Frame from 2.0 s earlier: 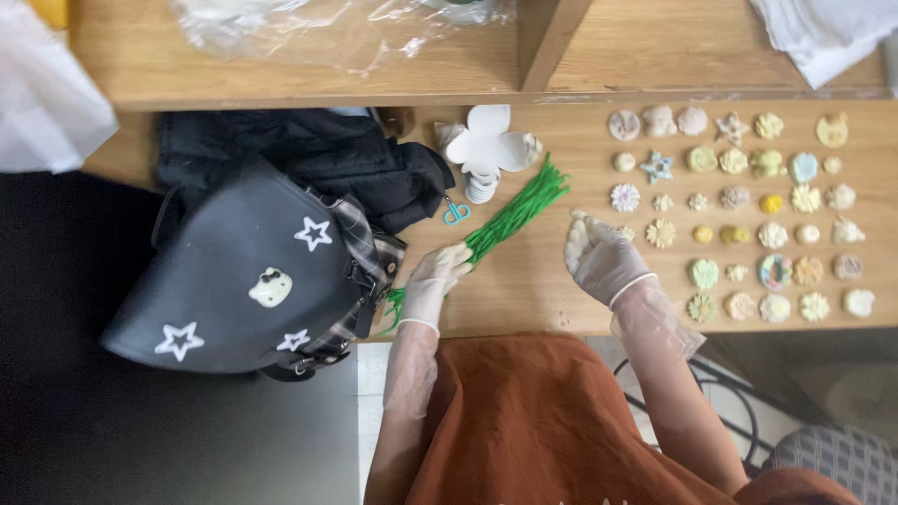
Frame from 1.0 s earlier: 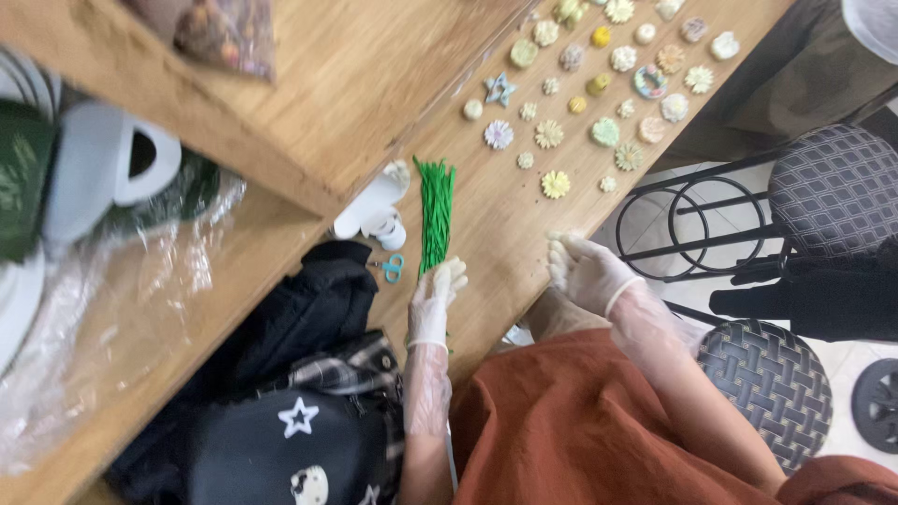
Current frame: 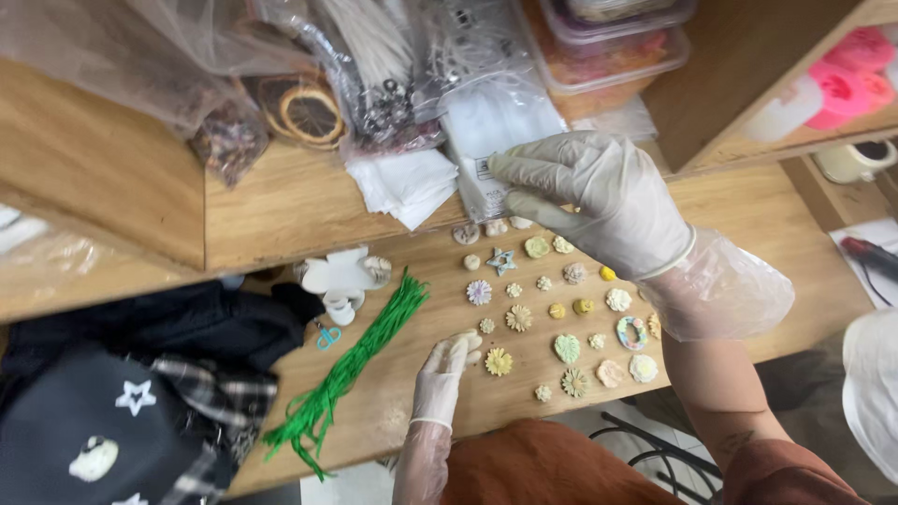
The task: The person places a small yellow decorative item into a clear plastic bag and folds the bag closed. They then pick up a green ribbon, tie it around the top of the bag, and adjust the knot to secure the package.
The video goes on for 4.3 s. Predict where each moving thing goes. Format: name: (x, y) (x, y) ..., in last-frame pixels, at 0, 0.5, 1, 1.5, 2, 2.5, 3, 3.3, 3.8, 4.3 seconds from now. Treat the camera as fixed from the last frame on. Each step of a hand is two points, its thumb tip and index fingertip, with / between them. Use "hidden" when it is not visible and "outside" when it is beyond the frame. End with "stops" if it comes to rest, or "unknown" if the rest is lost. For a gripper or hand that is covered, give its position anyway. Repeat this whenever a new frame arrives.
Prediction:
small clear printed plastic bag: (498, 154) (498, 154) (481, 147) (496, 156) (626, 281) (534, 321) (530, 368) (539, 402) (545, 402) (525, 393)
left hand: (460, 345)/(469, 338) (429, 359)/(439, 352) (507, 270)/(482, 214) (504, 226)/(485, 176) (605, 379)/(552, 279) (527, 348)/(532, 328) (532, 374)/(535, 366) (533, 393)/(538, 379) (512, 382)/(513, 377) (507, 348)/(516, 352)
right hand: (512, 209)/(497, 166) (503, 204)/(494, 167) (494, 180)/(494, 161) (545, 155)/(552, 144) (675, 298)/(653, 275) (597, 379)/(620, 362) (546, 379)/(551, 340) (552, 394)/(555, 358) (599, 377)/(595, 384) (569, 398)/(554, 371)

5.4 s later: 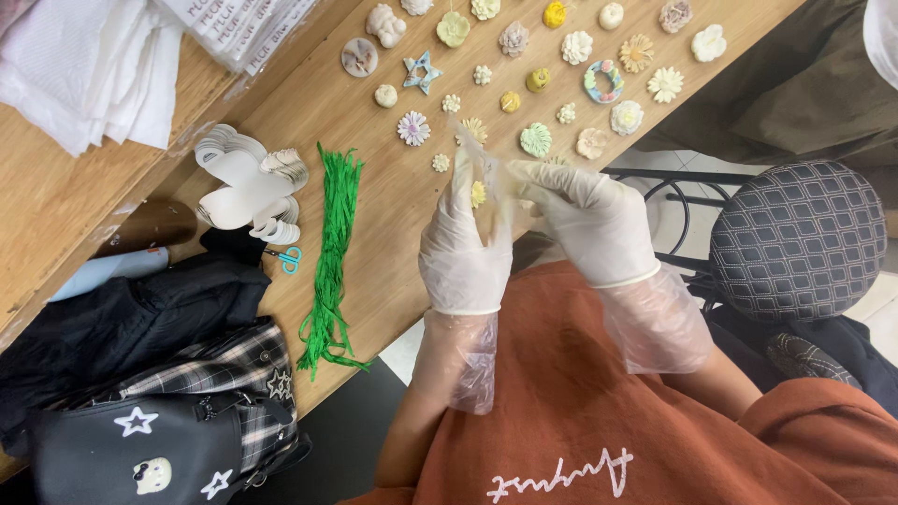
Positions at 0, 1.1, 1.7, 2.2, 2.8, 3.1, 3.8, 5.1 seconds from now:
small clear printed plastic bag: (485, 180) (444, 173) (446, 178) (461, 192) (479, 219) (489, 218) (470, 238) (422, 251)
left hand: (508, 203)/(463, 155) (442, 183)/(413, 145) (430, 168)/(411, 133) (438, 172)/(430, 141) (493, 236)/(450, 194) (457, 224)/(445, 220) (439, 204)/(468, 210) (362, 263)/(395, 228)
right hand: (528, 192)/(521, 170) (484, 212)/(482, 163) (479, 217)/(480, 202) (479, 219)/(473, 193) (510, 217)/(505, 201) (515, 217)/(512, 207) (483, 236)/(492, 233) (514, 101)/(517, 101)

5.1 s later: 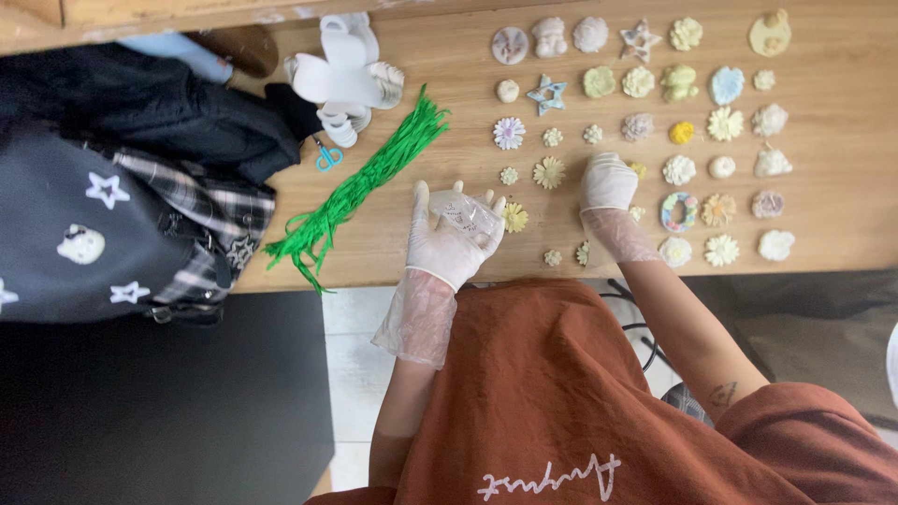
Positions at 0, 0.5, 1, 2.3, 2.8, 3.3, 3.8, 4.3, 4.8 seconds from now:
small round yellow decorative piece: hidden hidden (432, 253) (356, 181) (405, 180) (450, 181) hidden hidden hidden
small clear printed plastic bag: (466, 215) (438, 220) (408, 225) (369, 190) (408, 172) (453, 183) (500, 223) (481, 192) (452, 194)
left hand: (417, 187)/(458, 183) (385, 205)/(425, 200) (358, 221)/(399, 208) (337, 192)/(361, 146) (395, 173)/(411, 149) (446, 172)/(473, 160) (470, 199)/(501, 191) (462, 181)/(472, 158) (426, 174)/(433, 163)
right hand: (602, 167)/(604, 169) (562, 175)/(568, 163) (448, 244)/(428, 234) (410, 256)/(404, 239) (415, 254)/(411, 204) (499, 252)/(507, 212) (529, 241)/(525, 228) (515, 181)/(512, 176) (487, 151)/(484, 137)

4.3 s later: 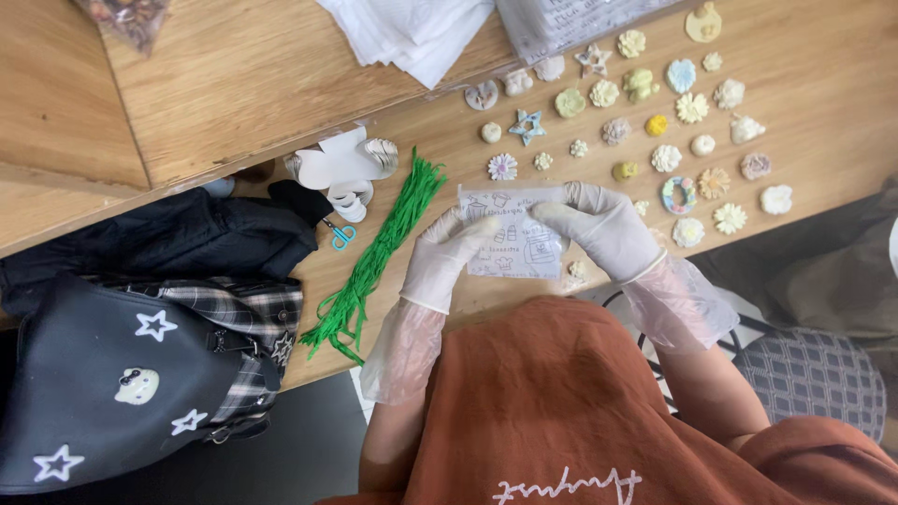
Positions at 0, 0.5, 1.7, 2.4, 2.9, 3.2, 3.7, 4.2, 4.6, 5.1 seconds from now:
small round yellow decorative piece: hidden hidden hidden (381, 270) (407, 264) (427, 256) (447, 240) (463, 241) (463, 240) (456, 247)
small clear printed plastic bag: (511, 233) (486, 241) (429, 303) (372, 278) (399, 282) (417, 272) (444, 250) (459, 247) stops
left hand: (490, 227)/(490, 204) (455, 229)/(457, 217) (396, 290)/(401, 282) (361, 286)/(373, 266) (376, 287)/(388, 258) (398, 281)/(403, 260) (417, 266)/(421, 251) (431, 244)/(435, 231) stops
right hand: (543, 216)/(537, 212) (514, 198)/(508, 186) (432, 275)/(437, 267) (400, 324)/(404, 311) (407, 252)/(421, 263) (419, 255)/(427, 245) (456, 225)/(455, 228) (465, 225)/(468, 225) (465, 223)/(461, 217) (464, 234)/(460, 227)

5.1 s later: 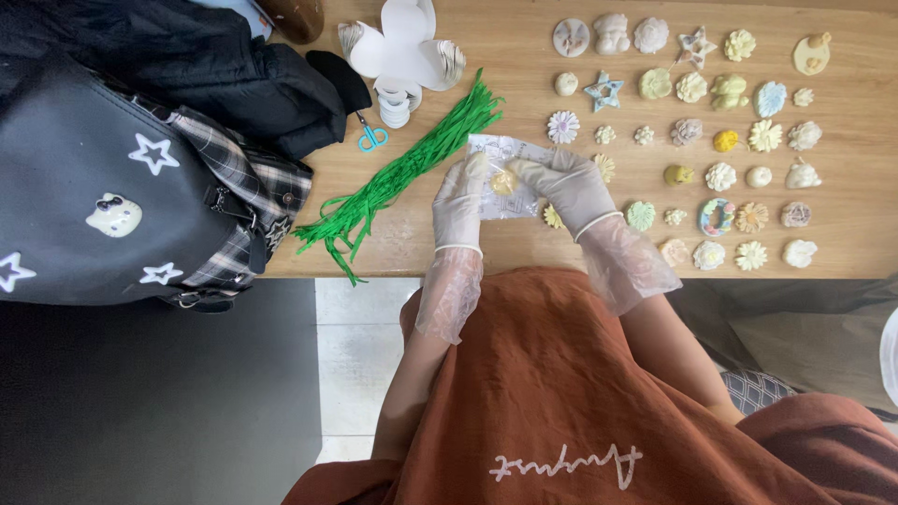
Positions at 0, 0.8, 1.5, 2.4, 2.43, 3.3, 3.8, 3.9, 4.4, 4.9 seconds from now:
small round yellow decorative piece: (502, 182) (572, 179) (586, 189) (516, 223) (508, 225) (512, 216) (488, 212) (488, 211) (497, 206) (496, 209)
small clear printed plastic bag: (504, 178) (573, 175) (591, 182) (513, 215) (506, 219) (511, 212) (485, 208) (485, 206) (498, 201) (499, 206)
white and green petal-shaped folding paper box: (401, 53) (402, 57) (425, 32) (485, 207) (485, 209) (492, 211) (489, 212) (489, 211) (496, 205) (499, 208)
left hand: (477, 166)/(480, 156) (414, 87)/(385, 88) (421, 49)/(395, 52) (500, 258)/(468, 238) (501, 259)/(468, 239) (478, 250)/(453, 200) (474, 254)/(449, 193) (473, 254)/(449, 193) (476, 251)/(450, 191) (475, 247)/(450, 195)
right hand: (518, 168)/(514, 161) (607, 164)/(592, 154) (622, 181)/(607, 169) (543, 208)/(523, 200) (536, 208)/(520, 204) (516, 195)/(518, 193) (497, 193)/(492, 187) (496, 192)/(492, 186) (506, 200)/(513, 184) (528, 196)/(528, 182)

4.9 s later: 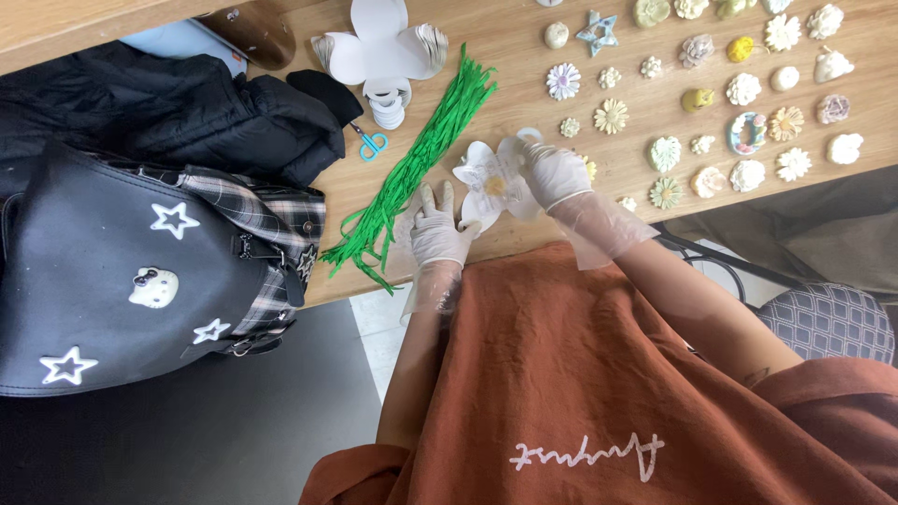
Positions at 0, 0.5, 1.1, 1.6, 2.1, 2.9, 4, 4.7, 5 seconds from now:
white and green petal-shaped folding paper box: (495, 185) (500, 184) (491, 182) (487, 183) (479, 188) (477, 186) (487, 188) stops
left hand: (480, 229)/(444, 181) (478, 221)/(441, 182) (464, 208)/(447, 204) (453, 204)/(422, 208) (463, 202)/(444, 208) (475, 197)/(448, 179) (498, 207)/(484, 167) (485, 198)/(480, 201) (485, 200)/(482, 199)
right hand: (524, 164)/(521, 150) (530, 147)/(532, 140) (498, 156)/(504, 143) (501, 153)/(507, 123) (504, 177)/(517, 160) (499, 176)/(506, 162) (497, 200)/(500, 188) (523, 198)/(529, 168) (497, 217)/(531, 146)

